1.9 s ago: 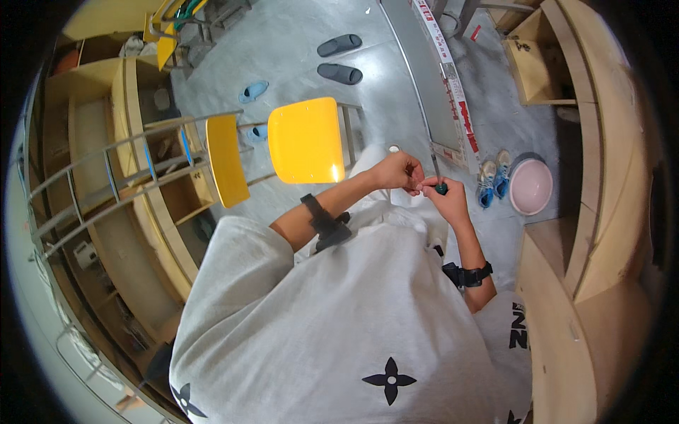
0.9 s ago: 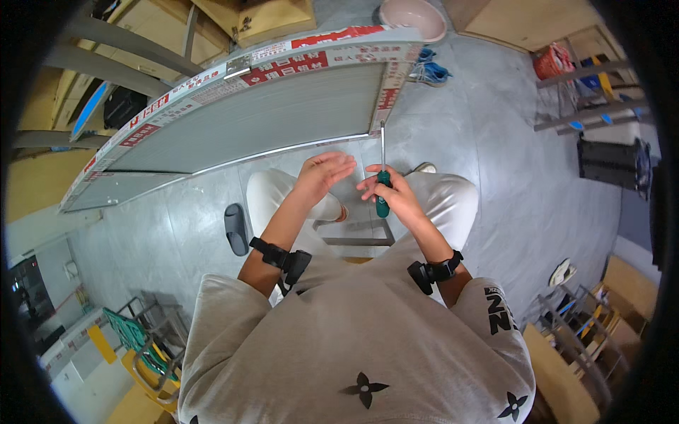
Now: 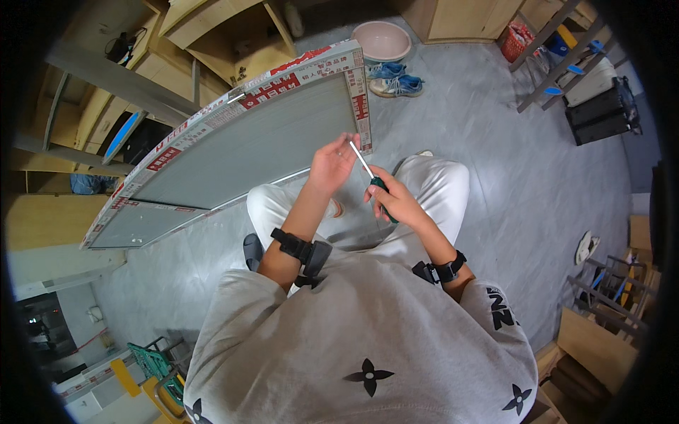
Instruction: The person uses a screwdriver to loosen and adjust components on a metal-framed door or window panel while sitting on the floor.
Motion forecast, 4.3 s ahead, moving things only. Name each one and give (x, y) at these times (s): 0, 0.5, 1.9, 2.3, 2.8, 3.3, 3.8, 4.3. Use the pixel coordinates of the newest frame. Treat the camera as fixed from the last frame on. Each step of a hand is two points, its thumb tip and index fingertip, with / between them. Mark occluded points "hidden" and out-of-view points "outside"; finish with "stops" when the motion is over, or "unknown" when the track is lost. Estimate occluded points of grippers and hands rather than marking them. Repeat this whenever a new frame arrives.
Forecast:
green-handled screwdriver: (377, 182) (384, 152) (380, 127) (380, 104) (366, 25) (358, 20) (373, 142) (375, 135)
small metal screw: (349, 140) (358, 104) (360, 85) hidden hidden hidden (349, 95) (351, 90)
left hand: (340, 136)/(345, 134) (354, 103)/(359, 102) (355, 81)/(360, 81) (329, 74)/(334, 72) (317, 68)/(318, 64) (318, 66)/(319, 62) (337, 84)/(343, 81) (347, 87)/(352, 84)
right hand: (373, 190)/(367, 169) (382, 158)/(379, 138) (378, 130)/(373, 117) (378, 107)/(374, 105) (353, 1)/(371, 23) (344, 3)/(355, 21) (370, 136)/(361, 135) (373, 133)/(365, 132)

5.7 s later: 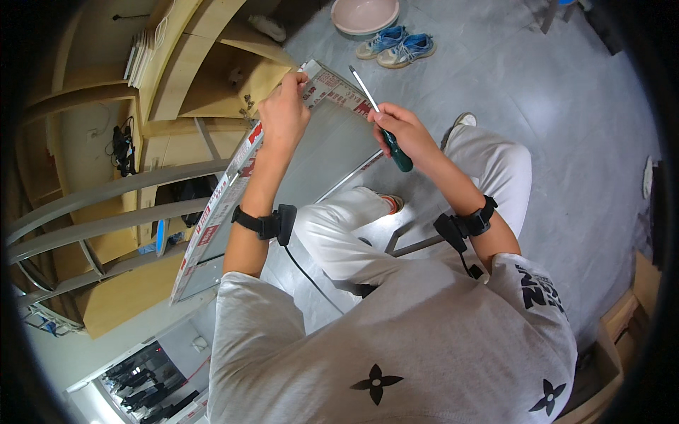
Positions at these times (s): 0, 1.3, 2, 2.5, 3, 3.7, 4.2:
green-handled screwdriver: (382, 121) (373, 167) (382, 173) (394, 182) (394, 157) (363, 142) (356, 140)
small metal screw: hidden (324, 110) (345, 117) (353, 127) (343, 98) (321, 85) hidden
left hand: (298, 87)/(301, 81) (314, 108)/(322, 100) (338, 118)/(350, 111) (348, 122)/(357, 119) (295, 82)/(298, 81) (300, 87)/(304, 78) (302, 84)/(304, 79)
right hand: (377, 115)/(371, 122) (366, 165)/(355, 162) (366, 162)/(363, 126) (376, 154)/(362, 121) (366, 124)/(349, 97) (341, 110)/(329, 89) (338, 107)/(327, 80)

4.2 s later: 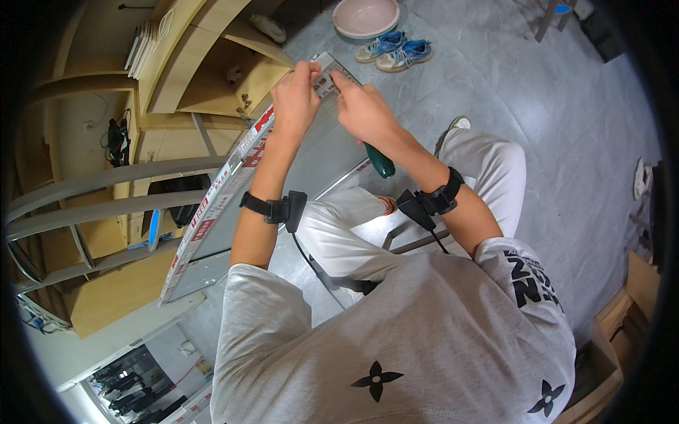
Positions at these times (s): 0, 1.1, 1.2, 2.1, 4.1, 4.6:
green-handled screwdriver: (363, 130) (371, 124) (370, 117) (367, 120) (362, 125) (371, 120)
left hand: (313, 74)/(315, 69) (314, 74)/(314, 71) (314, 73)/(314, 70) (345, 128)/(350, 151) (347, 84)/(359, 89) (309, 57)/(300, 69)
right hand: (347, 96)/(337, 71) (346, 85)/(334, 59) (344, 94)/(335, 73) (344, 85)/(336, 90) (379, 134)/(363, 138) (384, 127)/(379, 123)

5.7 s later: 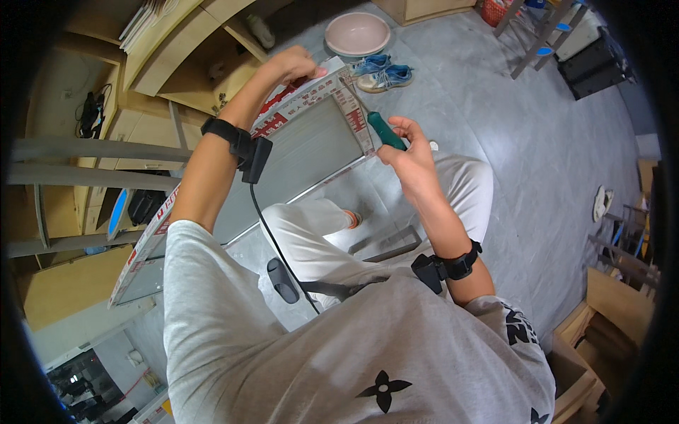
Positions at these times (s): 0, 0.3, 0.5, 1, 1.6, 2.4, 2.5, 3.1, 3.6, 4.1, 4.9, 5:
green-handled screwdriver: (375, 120) (372, 116) (370, 115) (373, 116) (375, 115) (369, 123) (372, 124) (368, 134) (366, 131) (380, 142) (373, 142) (368, 139)
small metal screw: (341, 78) (342, 78) (340, 76) (342, 80) (342, 78) (343, 79) (349, 80) (348, 88) (351, 86) (369, 98) (362, 98) (356, 96)
left hand: (328, 73)/(309, 77) (329, 72)/(306, 71) (325, 72)/(306, 71) (326, 70)/(305, 70) (328, 69)/(310, 74) (326, 70)/(310, 73) (327, 69)/(313, 69) (319, 69)/(312, 68) (318, 69)/(308, 72) (320, 79)/(307, 67) (314, 77)/(302, 72) (313, 77)/(298, 73)
right hand: (384, 136)/(388, 122) (391, 142)/(392, 120) (386, 144)/(373, 121) (387, 131)/(400, 111) (383, 130)/(389, 126) (371, 137)/(376, 124) (373, 140)/(378, 126) (370, 153)/(374, 137) (370, 153)/(369, 139) (382, 163)/(381, 149) (374, 162)/(374, 148) (371, 158)/(371, 143)

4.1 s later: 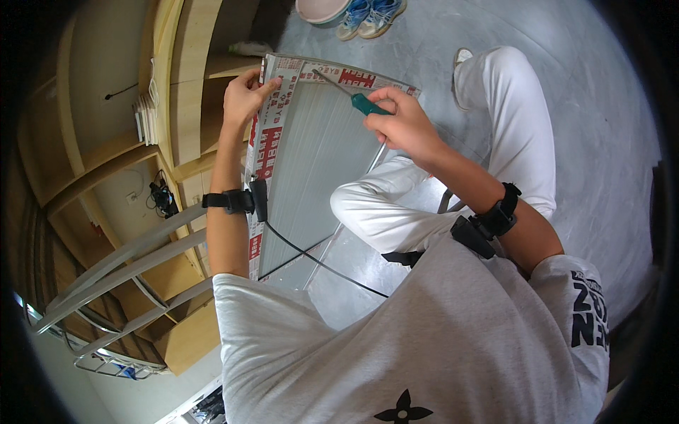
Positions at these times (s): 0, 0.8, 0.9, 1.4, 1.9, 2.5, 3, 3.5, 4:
green-handled screwdriver: (359, 101) (356, 103) (350, 103) (345, 100) stops
right hand: (370, 121)/(370, 104) (367, 122)/(365, 106) (362, 120)/(360, 103) (355, 115)/(355, 102) stops

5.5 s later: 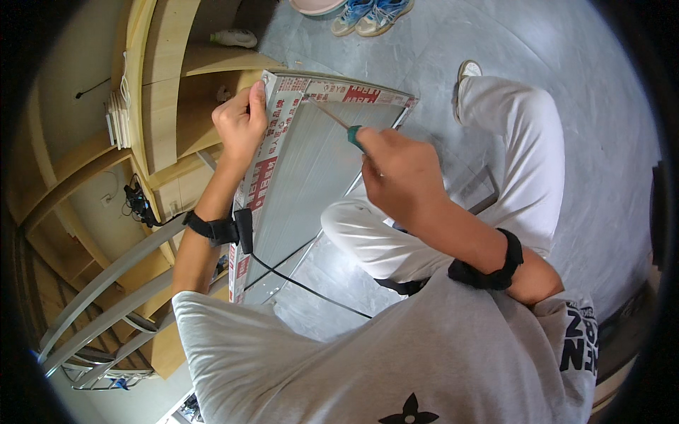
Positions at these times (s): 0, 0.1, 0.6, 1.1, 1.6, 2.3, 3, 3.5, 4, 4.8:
small metal screw: (310, 99) (310, 96) (305, 96) (307, 96) (304, 94) (306, 97) (301, 98) (301, 103) (296, 105) (294, 106)
right hand: (368, 157)/(368, 144) (381, 146)/(384, 133) (384, 150)/(378, 126) (380, 150)/(379, 137) (379, 130)/(373, 136) (371, 142)/(367, 113) (373, 143)/(361, 133) (382, 142)/(368, 120) (378, 149)/(366, 123) (369, 152)/(346, 127)

